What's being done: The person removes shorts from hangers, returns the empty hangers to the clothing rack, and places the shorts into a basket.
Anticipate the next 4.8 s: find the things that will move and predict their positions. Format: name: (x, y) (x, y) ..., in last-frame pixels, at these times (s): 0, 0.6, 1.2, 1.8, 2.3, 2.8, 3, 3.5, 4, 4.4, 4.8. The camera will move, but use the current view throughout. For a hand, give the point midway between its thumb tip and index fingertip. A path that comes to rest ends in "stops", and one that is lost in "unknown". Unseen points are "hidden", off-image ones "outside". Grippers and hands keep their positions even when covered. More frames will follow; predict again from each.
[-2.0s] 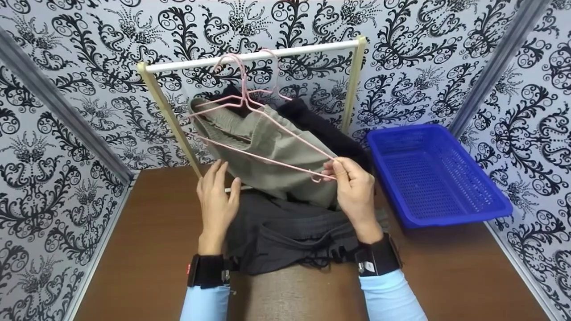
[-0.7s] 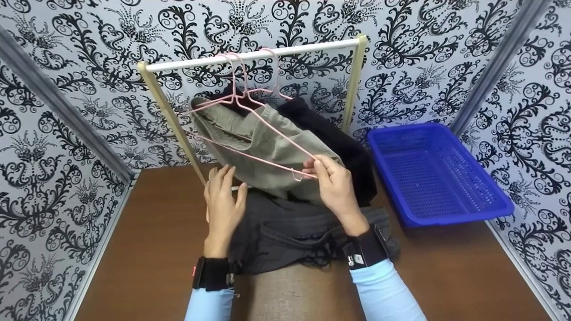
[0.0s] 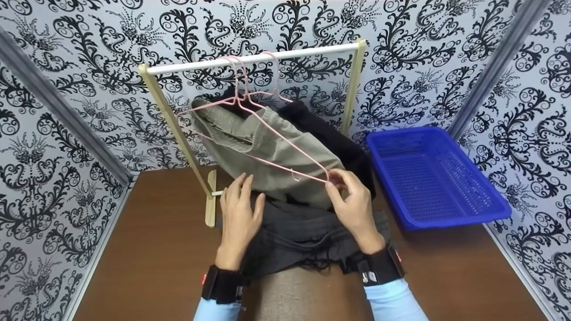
dark gray shorts: (300, 235) (300, 235) (300, 235) (300, 235) (300, 235) (300, 235) (300, 235) (300, 235) (306, 238) (311, 241) (316, 242)
left hand: (259, 187) (266, 191) (273, 198) (276, 201) (280, 204) (285, 209) (287, 211) (289, 222) stops
right hand: (329, 179) (334, 210) (326, 226) (319, 234) (314, 235) (309, 237) (308, 238) (308, 239) (315, 237) (324, 234) (338, 230)

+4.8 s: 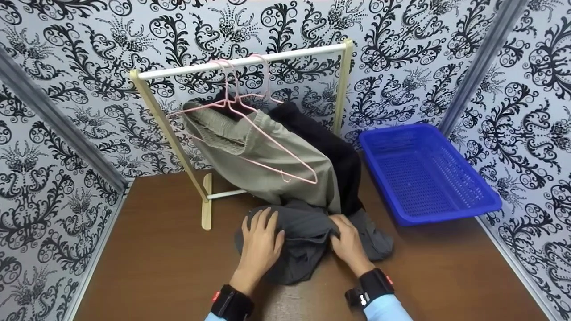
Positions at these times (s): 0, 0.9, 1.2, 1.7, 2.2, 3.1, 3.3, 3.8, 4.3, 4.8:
dark gray shorts: (308, 238) (324, 225) (333, 220) (351, 209) (381, 195) (420, 161) (422, 161) (429, 161) (434, 161) (420, 177)
left hand: (281, 224) (287, 219) (291, 219) (295, 218) (297, 219) (297, 218) (297, 217) (296, 219) (296, 221) (293, 223)
right hand: (333, 228) (357, 207) (370, 204) (392, 191) (421, 175) (468, 138) unknown

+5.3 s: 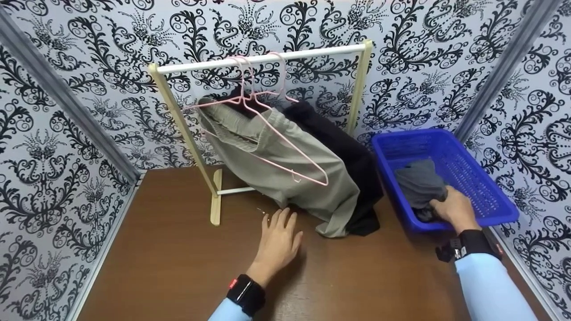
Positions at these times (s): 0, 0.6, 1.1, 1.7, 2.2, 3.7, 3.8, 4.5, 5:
left hand: (300, 225) (294, 221) (286, 210) (275, 196) (270, 186) (277, 188) stops
right hand: (441, 198) (429, 185) (395, 181) (367, 166) (354, 159) (321, 158) (320, 158) (325, 150) (328, 150)

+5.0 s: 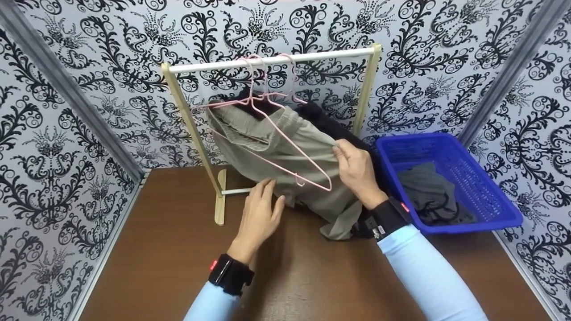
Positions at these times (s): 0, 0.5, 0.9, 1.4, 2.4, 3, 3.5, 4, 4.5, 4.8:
olive green shorts: (291, 163) (293, 162) (295, 161) (297, 162) (297, 161) (298, 164) (300, 169) (302, 176) (303, 184) (304, 187)
pink wire hanger: (267, 110) (271, 109) (277, 109) (282, 111) (282, 110) (286, 115) (292, 128) (301, 140) (305, 153) (305, 160)
right hand: (335, 151) (340, 150) (347, 152) (351, 157) (352, 154) (355, 161) (360, 172) (367, 183) (370, 193) (371, 197)

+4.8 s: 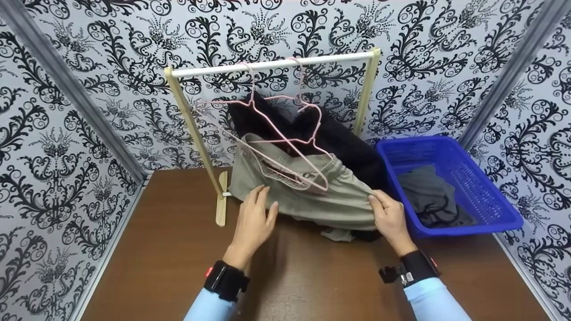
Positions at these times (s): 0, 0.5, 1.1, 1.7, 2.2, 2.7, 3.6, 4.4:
olive green shorts: (304, 189) (307, 194) (308, 194) (311, 204) (311, 213) (313, 222) (311, 227) (307, 230)
pink wire hanger: (306, 161) (309, 170) (310, 168) (313, 180) (312, 191) (312, 201) (307, 209) (296, 214)
left hand: (274, 197) (270, 195) (269, 196) (267, 195) (259, 190) (254, 190) (258, 202) (248, 218)
right hand: (371, 199) (374, 206) (378, 208) (381, 219) (382, 230) (382, 236) (379, 236) (364, 222)

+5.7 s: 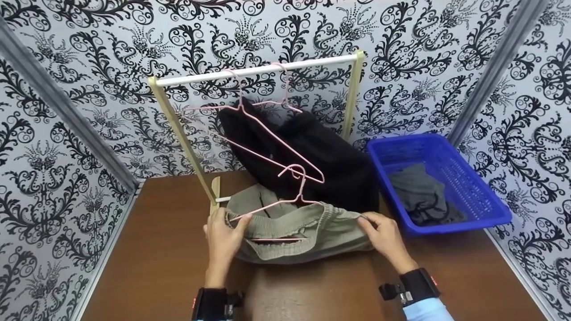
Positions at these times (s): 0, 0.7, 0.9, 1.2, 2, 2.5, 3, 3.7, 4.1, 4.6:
pink wire hanger: (297, 216) (302, 213) (302, 212) (302, 213) (306, 211) stops
left hand: (244, 219) (249, 216) (249, 216) (248, 215) (240, 211) (236, 210) (233, 210) (229, 205) stops
right hand: (360, 220) (363, 217) (363, 217) (365, 220) (371, 219) (372, 222) stops

